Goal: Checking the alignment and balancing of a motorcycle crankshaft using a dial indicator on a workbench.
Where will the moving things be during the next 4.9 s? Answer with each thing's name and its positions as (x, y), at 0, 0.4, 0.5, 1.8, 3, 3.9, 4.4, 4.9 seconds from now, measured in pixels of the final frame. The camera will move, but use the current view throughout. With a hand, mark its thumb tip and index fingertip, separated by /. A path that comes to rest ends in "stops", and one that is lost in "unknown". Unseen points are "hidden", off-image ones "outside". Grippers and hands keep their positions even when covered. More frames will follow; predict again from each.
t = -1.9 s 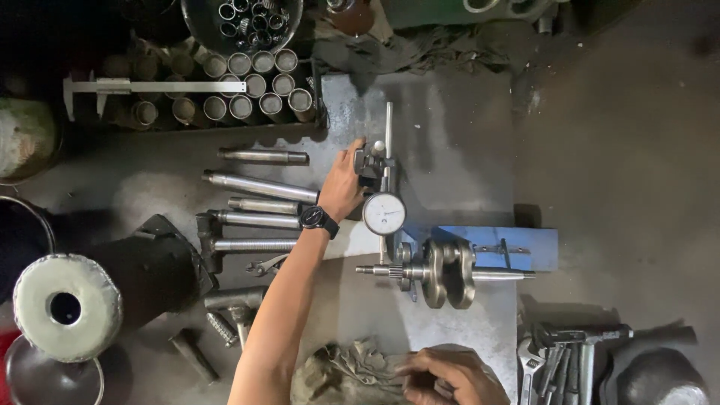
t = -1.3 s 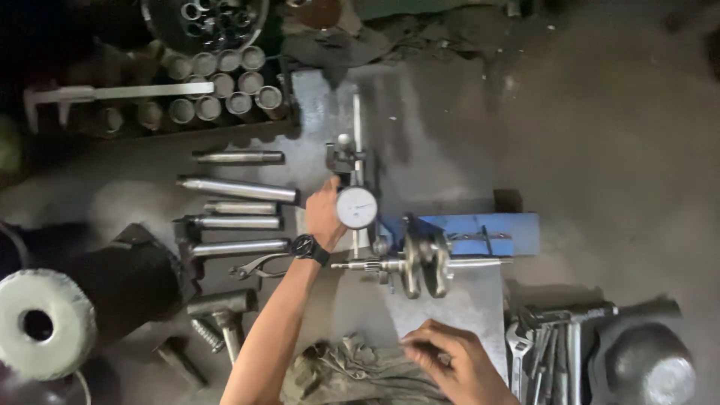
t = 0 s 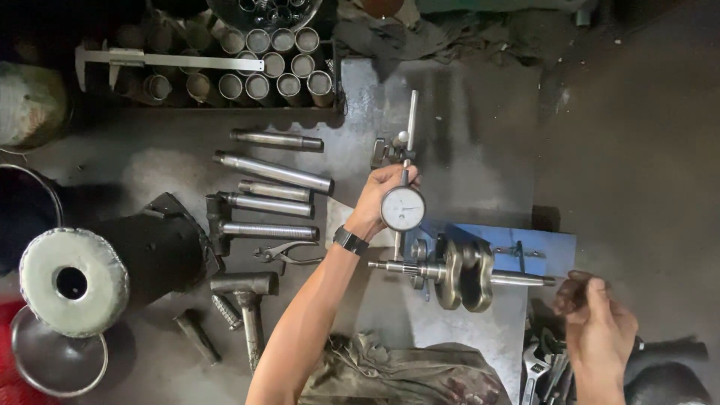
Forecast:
left hand: (410, 170)/(414, 180) (414, 172)/(415, 185) (413, 172)/(415, 185) (367, 209)/(368, 189) (381, 178)/(374, 131) stops
right hand: (593, 282)/(574, 281) (568, 273)/(550, 268) (564, 274)/(550, 269) (558, 275)/(541, 274) (545, 269)/(533, 268) (536, 269)/(526, 273) (530, 281)/(525, 272) (543, 267)/(526, 273)

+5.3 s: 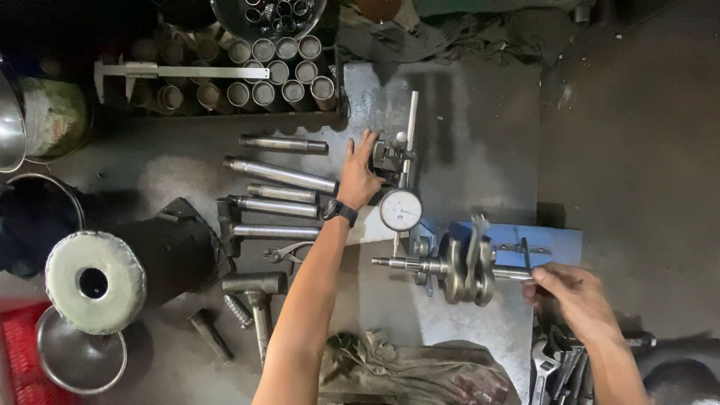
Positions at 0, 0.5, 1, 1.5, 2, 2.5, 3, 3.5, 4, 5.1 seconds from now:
steel motorcycle crankshaft: (468, 269) (467, 269) (470, 268) (469, 271) (468, 271) (468, 272) (469, 276) (497, 351) (628, 384) outside
left hand: (384, 179)/(377, 133) (387, 178)/(375, 133) (384, 234)/(369, 203) (433, 303)/(414, 256) (431, 302)/(418, 257) (432, 300)/(419, 260) (418, 287)/(408, 257) (445, 315)/(468, 310) (616, 391)/(622, 342) (561, 394)/(558, 366)
right hand: (539, 274)/(531, 280) (541, 272)/(528, 265) (540, 286)/(536, 267) (546, 274)/(536, 275) (541, 292)/(540, 270) (545, 279)/(537, 277) (541, 291)/(541, 276) outside/(538, 332) (593, 391)/(669, 384) outside

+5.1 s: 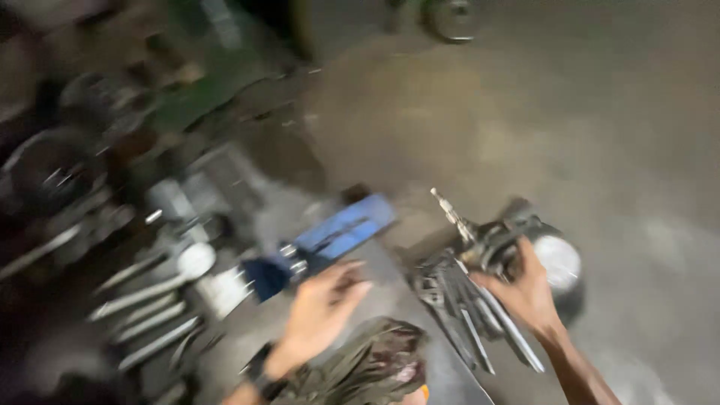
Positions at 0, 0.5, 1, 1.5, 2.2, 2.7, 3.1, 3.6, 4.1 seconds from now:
steel motorcycle crankshaft: (493, 252) (286, 269) (275, 260) (282, 257) (305, 250) (309, 250) (303, 251) (288, 250) (260, 281)
left hand: (361, 288)/(358, 272) (224, 305)/(232, 297) (236, 295)/(244, 293) (236, 295)/(244, 291) (252, 289)/(237, 267) (253, 289)/(239, 267) (247, 290)/(236, 267) (248, 287)/(235, 271) (150, 306)/(173, 280)
right hand: (475, 280)/(499, 242) (324, 268)/(321, 246) (298, 252)/(294, 240) (322, 226)/(324, 216) (343, 217)/(343, 220) (346, 214)/(350, 227) (345, 225)/(344, 223) (340, 222)/(343, 225) (334, 289)/(330, 251)

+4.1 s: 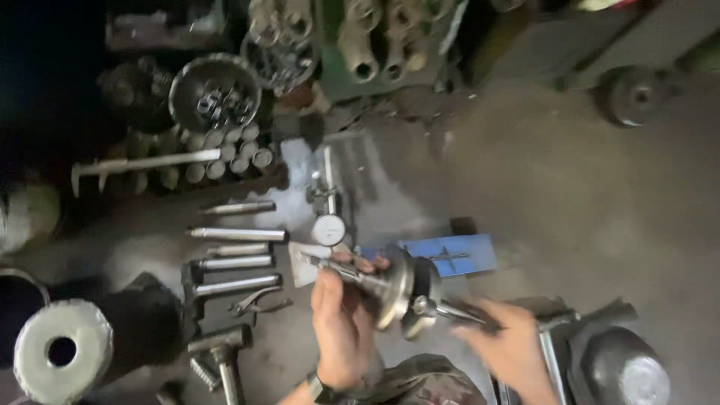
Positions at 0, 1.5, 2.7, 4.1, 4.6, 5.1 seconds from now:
steel motorcycle crankshaft: (405, 292) outside (401, 279) stops
left hand: (328, 274)/(350, 259) (462, 329)/(466, 306) (353, 294)/(353, 291) (340, 294)/(342, 277) (363, 299)/(347, 269) (363, 298)/(352, 275)
right hand: (454, 331)/(463, 291) (662, 404)/(684, 395) (435, 283)/(433, 267) (458, 266)/(452, 258) (455, 275)/(453, 263) (458, 262)/(455, 272)

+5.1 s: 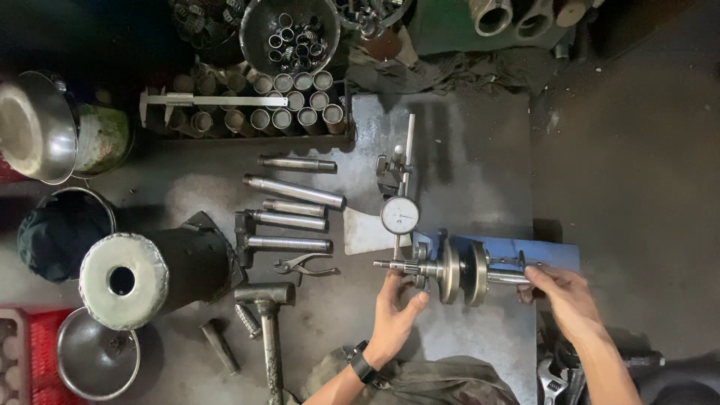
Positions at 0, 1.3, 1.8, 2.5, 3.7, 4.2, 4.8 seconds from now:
steel motorcycle crankshaft: (462, 272) (608, 378) outside outside (477, 288) (466, 281) (469, 282)
left hand: (424, 294)/(414, 266) outside/(712, 355) (533, 366)/(534, 326) (549, 394)/(544, 365) (416, 289)/(417, 284) (433, 307)/(419, 269) (436, 305)/(423, 273)
right hand: (530, 273)/(522, 281) (638, 399)/(609, 371) outside outside/(686, 398) (520, 304)/(519, 282) (542, 275)/(530, 277) (533, 291)/(530, 283)

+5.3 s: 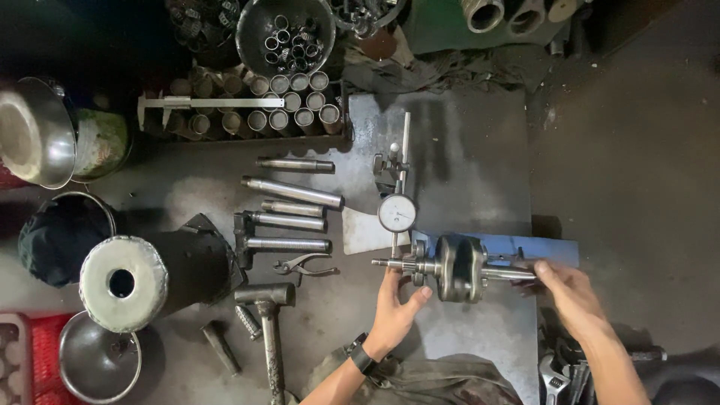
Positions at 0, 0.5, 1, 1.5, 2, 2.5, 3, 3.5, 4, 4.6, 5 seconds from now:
steel motorcycle crankshaft: (459, 269) (461, 272) (454, 272) (452, 278) (456, 387) (426, 353) (452, 300) (434, 286) (441, 280) (441, 282) (446, 287)
dial indicator on magnetic stand: (396, 207) (396, 207) (396, 207) (396, 207) (396, 207) (396, 207) (396, 207) (396, 207) (396, 207) (385, 217) (391, 217)
left hand: (428, 290)/(412, 255) (429, 292)/(417, 259) (404, 273)/(408, 262) (388, 278)/(394, 273) (351, 272)/(409, 277) (372, 297)/(421, 289) (387, 299)/(395, 296) (380, 290)/(389, 286) (373, 283)/(379, 269) (377, 198)/(364, 152) (382, 194)/(369, 149)
right hand: (535, 267)/(525, 268) (542, 252)/(535, 251) (459, 248)/(465, 223) (454, 332)/(454, 310) outside/(484, 380) (518, 388)/(504, 348) (509, 324)/(510, 297) (486, 302)/(490, 284) (492, 295)/(493, 274) (497, 284)/(494, 289) (501, 289)/(500, 297)

